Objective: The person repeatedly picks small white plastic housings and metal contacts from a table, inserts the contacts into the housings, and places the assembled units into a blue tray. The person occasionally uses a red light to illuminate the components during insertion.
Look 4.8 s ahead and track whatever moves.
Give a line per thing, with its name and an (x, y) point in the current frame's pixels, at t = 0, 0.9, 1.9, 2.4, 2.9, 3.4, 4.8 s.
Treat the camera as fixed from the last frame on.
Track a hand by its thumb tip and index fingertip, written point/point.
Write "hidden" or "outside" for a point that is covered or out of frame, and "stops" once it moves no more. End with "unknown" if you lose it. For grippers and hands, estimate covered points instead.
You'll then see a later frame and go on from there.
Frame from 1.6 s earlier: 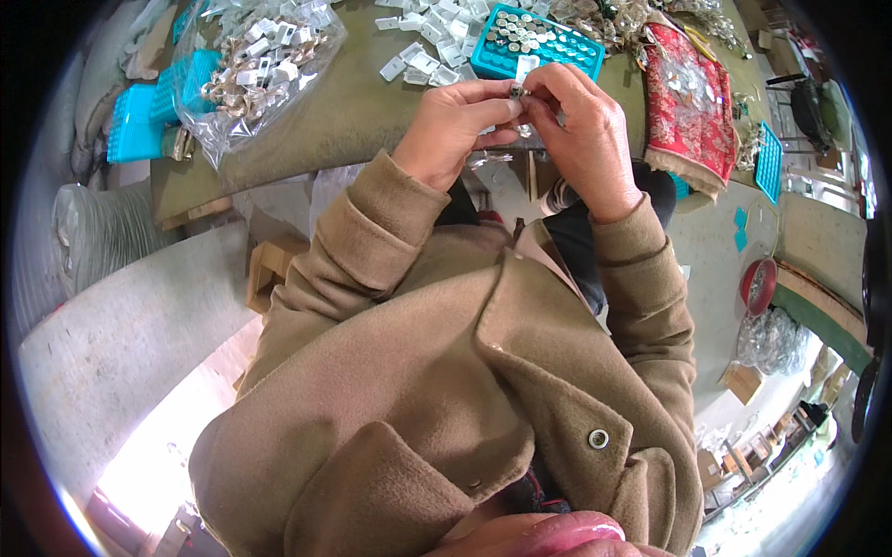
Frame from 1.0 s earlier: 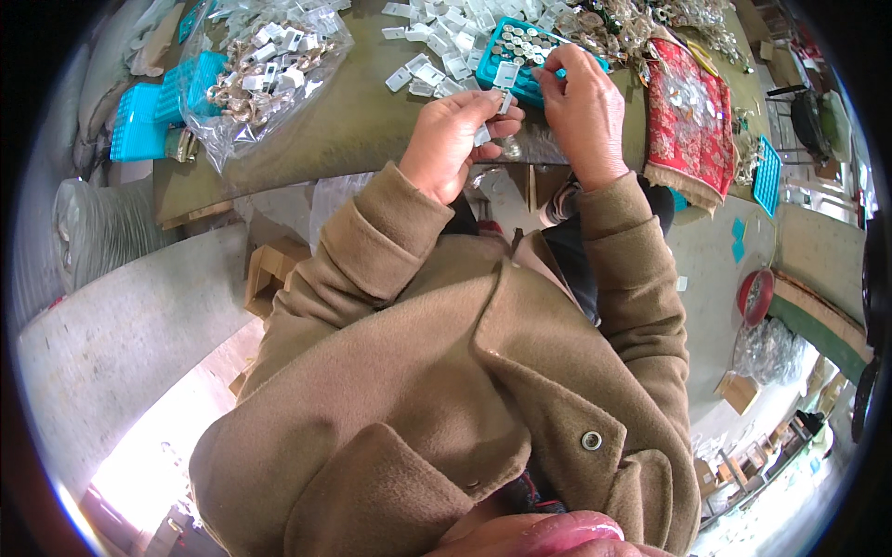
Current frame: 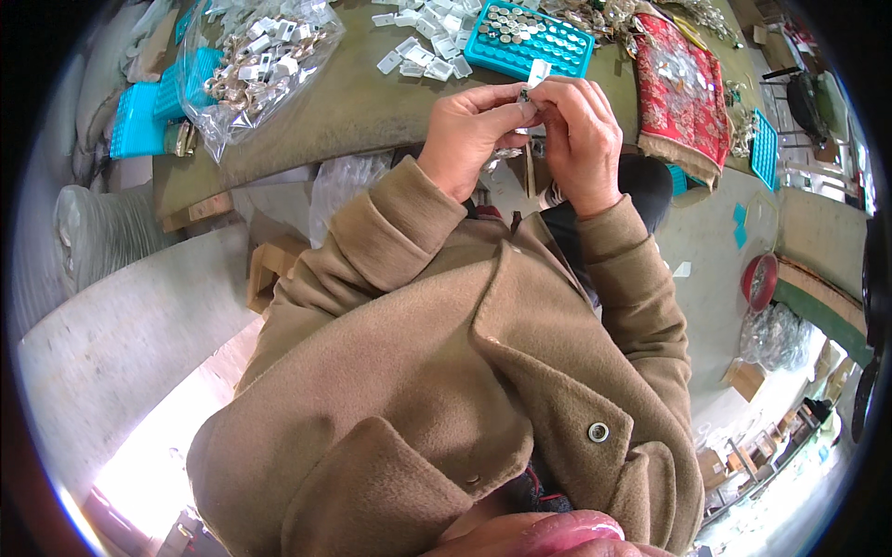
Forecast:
white hinged plastic battery housing: (532, 84) (563, 110) (595, 155) (608, 140) (608, 125) (589, 132) (508, 87)
white battery housing with wire lights: (495, 126) (521, 143) (557, 165) hidden hidden hidden hidden
coiled wire light string with contacts: (502, 153) (561, 162) (574, 175) (580, 181) (573, 172) (560, 179) (500, 142)
left hand: (528, 104)/(535, 90) (538, 101)/(550, 106) (590, 137)/(595, 144) (603, 131)/(618, 151) (590, 113)/(607, 128) (573, 120)/(588, 142) (502, 64)/(526, 76)
right hand: (545, 104)/(544, 92) (579, 98)/(551, 87) (602, 164)/(609, 128) (653, 111)/(657, 111) (627, 133)/(629, 130) (609, 138)/(614, 134) (631, 87)/(633, 81)

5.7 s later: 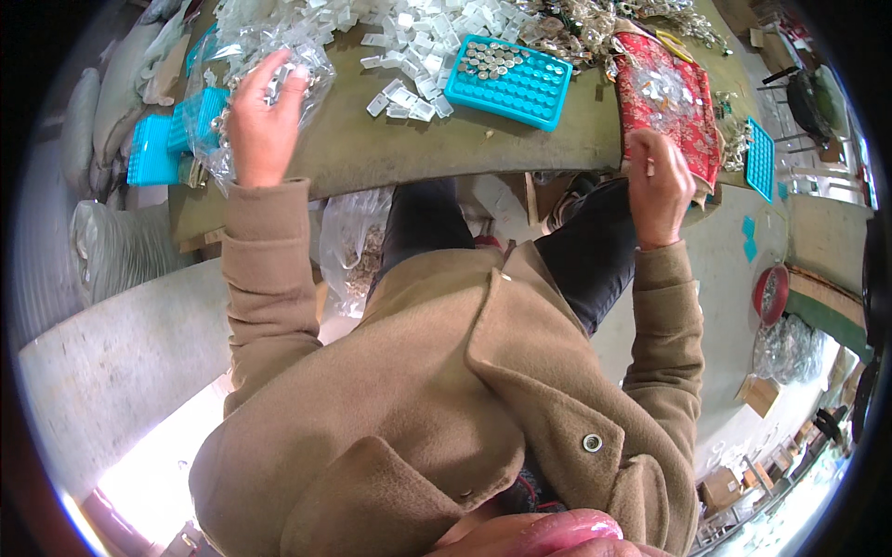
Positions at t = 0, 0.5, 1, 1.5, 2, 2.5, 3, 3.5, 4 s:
coiled wire light string with contacts: hidden hidden (530, 19) (490, 19) (558, 90) (531, 147) (516, 164) (510, 175) (525, 177)
left hand: (306, 72)/(292, 53) (548, 54)/(543, 38) (523, 14)/(514, 13) (480, 7)/(484, 15) (548, 105)/(558, 58) (533, 119)/(535, 118) (509, 135)/(513, 136) (419, 115)/(421, 95) (458, 140)/(459, 123)
right hand: (631, 142)/(634, 141) (654, 145)/(655, 144) (645, 100)/(656, 91) (639, 62)/(640, 60) (577, 90)/(571, 76) (558, 109)/(558, 101) (525, 125)/(530, 122) (522, 130)/(527, 133) (529, 130)/(530, 128)

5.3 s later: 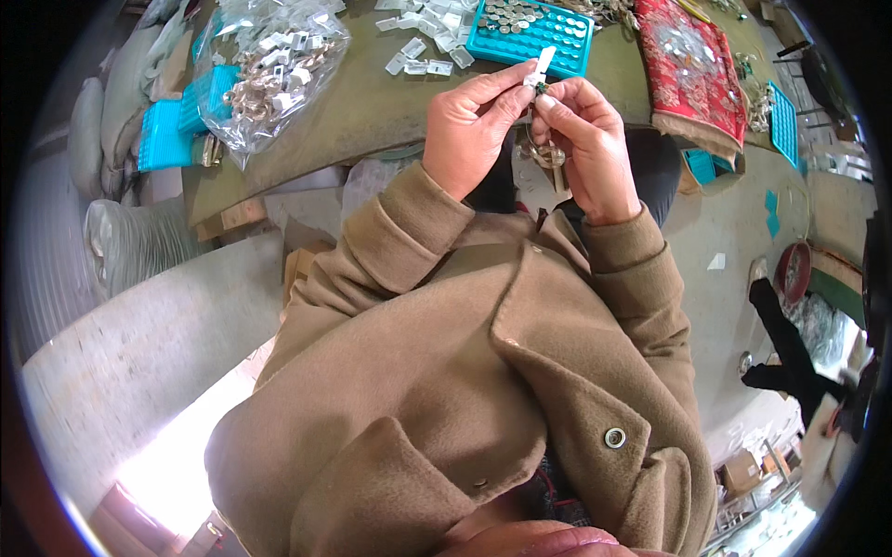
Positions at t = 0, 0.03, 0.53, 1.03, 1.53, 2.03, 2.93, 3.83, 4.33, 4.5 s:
white hinged plastic battery housing: (539, 71) (542, 72) (526, 76) (509, 68) (482, 53) (491, 66) (490, 42) (493, 52) (489, 56) (487, 58)
coiled wire light string with contacts: (545, 152) (546, 152) (553, 141) (545, 106) (521, 98) (526, 107) (510, 99) (506, 101) (499, 105) (501, 107)
left hand: (527, 93)/(531, 65) (528, 95)/(532, 66) (520, 83)/(529, 80) (488, 67)/(511, 67) (471, 64)/(490, 65) (490, 79)/(500, 75) (483, 65)/(495, 56) (485, 74)/(490, 62) stops
right hand: (548, 97)/(545, 96) (548, 97)/(546, 95) (550, 105)/(546, 89) (562, 99)/(575, 90) (561, 56)/(558, 51) (533, 30)/(532, 21) (500, 57)/(504, 46) (502, 69)/(505, 58) (498, 68)/(502, 62) (499, 73)/(496, 69)

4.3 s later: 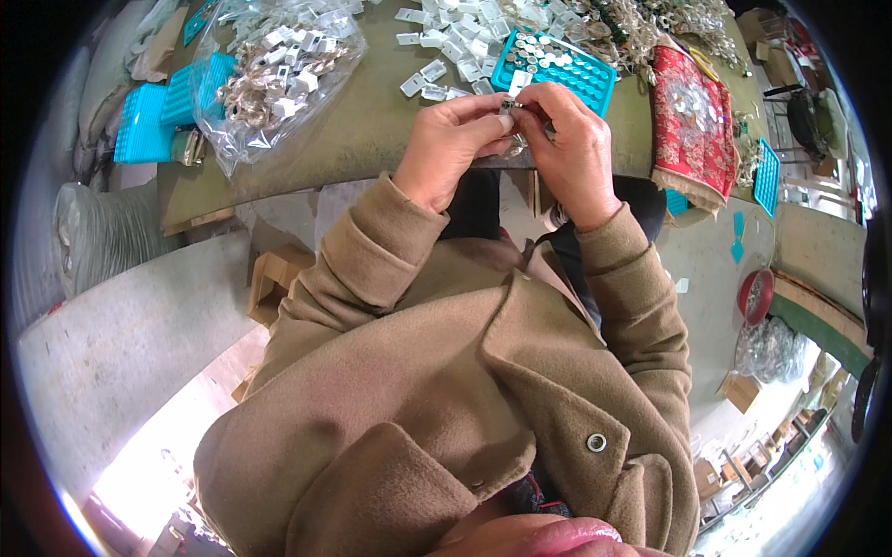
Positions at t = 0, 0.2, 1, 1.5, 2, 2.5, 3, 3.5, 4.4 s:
white hinged plastic battery housing: (514, 95) (511, 97) (502, 83) (524, 95) (537, 104) (566, 136) (587, 139) (620, 175) (623, 159)
coiled wire light string with contacts: (514, 145) (515, 147) (524, 134) (529, 148) (543, 168) (556, 197) (585, 191) (621, 216) (586, 204)
left hand: (503, 114)/(507, 99) (502, 115)/(506, 104) (500, 100)/(510, 98) (516, 115)/(524, 102) (523, 121)/(537, 110) (536, 133)/(548, 140) (566, 119)/(580, 140) (615, 171)/(623, 177) (613, 143)/(627, 162)
right hand: (523, 111)/(528, 105) (522, 116)/(520, 110) (541, 87)/(538, 77) (542, 116)/(531, 105) (559, 99)/(543, 92) (578, 126)/(550, 115) (579, 162)/(581, 115) (635, 188)/(641, 163) (690, 151)/(693, 137)

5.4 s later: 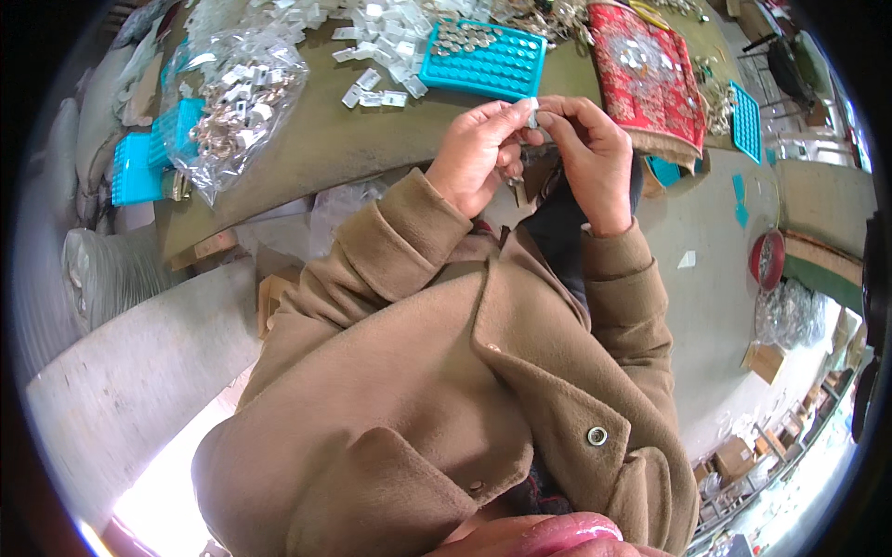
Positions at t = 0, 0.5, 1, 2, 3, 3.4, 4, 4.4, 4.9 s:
white hinged plastic battery housing: (532, 117) (518, 114) (421, 83) hidden hidden hidden hidden hidden hidden
white hinged plastic battery housing: (361, 88) (361, 88) (361, 88) (361, 88) (361, 88) (366, 82) (367, 71) (428, 92) (450, 80)
coiled wire light string with contacts: (513, 178) (495, 171) (435, 142) (374, 136) hidden hidden hidden hidden (436, 165)
coiled wire light string with contacts: hidden hidden hidden (415, 57) (483, 137) (461, 119) (460, 126) (447, 134) (478, 144)
left hand: (522, 102)/(536, 115) (514, 110)/(520, 125) (421, 64)/(435, 65) (391, 64)/(406, 69) (467, 121)/(466, 117) (401, 108)/(403, 91) (354, 63)/(369, 65) (413, 83)/(427, 92) (437, 102)/(447, 84)
right hand: (547, 113)/(546, 109) (534, 121)/(528, 111) outside (423, 58)/(415, 48) (482, 110)/(482, 104) (476, 98)/(483, 97) (459, 100)/(461, 94) (447, 101)/(450, 97) (481, 91)/(477, 94)

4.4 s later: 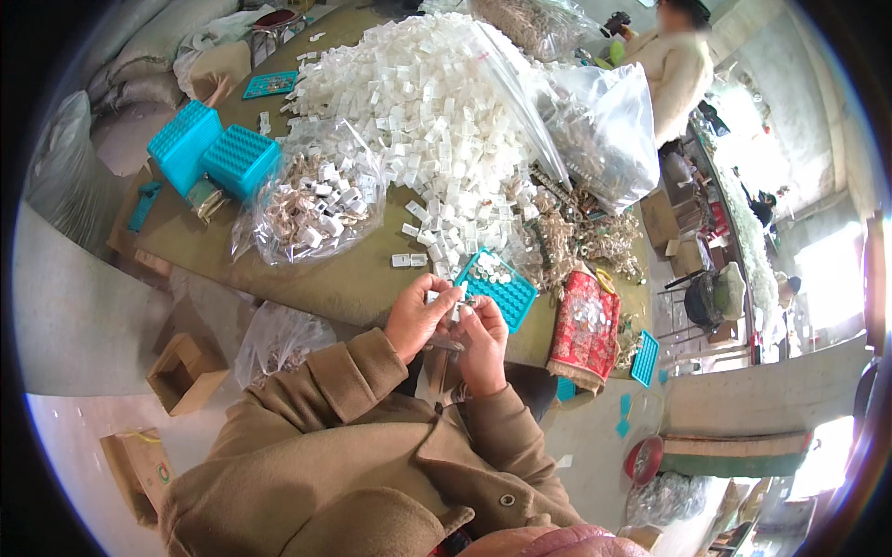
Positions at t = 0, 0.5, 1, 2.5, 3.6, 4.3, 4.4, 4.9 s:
white hinged plastic battery housing: (459, 298) (474, 296) (491, 303) (462, 297) (455, 285) (467, 289) (465, 291) (449, 283)
coiled wire light string with contacts: hidden (437, 349) (440, 357) (436, 365) (418, 348) stops
coiled wire light string with contacts: (454, 331) (477, 349) (474, 357) (469, 337) (455, 321) (453, 329) (452, 327) (452, 319)
left hand: (456, 289)/(458, 298) (461, 308)/(468, 297) (475, 317)/(483, 301) (451, 296)/(462, 299) (447, 292)/(454, 294) (458, 302)/(464, 296) (454, 303)/(460, 295) (445, 283)/(449, 291)
right hand: (465, 310)/(468, 308) (494, 317)/(492, 317) (490, 325)/(491, 323) (487, 320)/(492, 315) (478, 278)/(476, 270) (471, 304)/(476, 296) (469, 307)/(472, 300) (484, 265)/(481, 256)

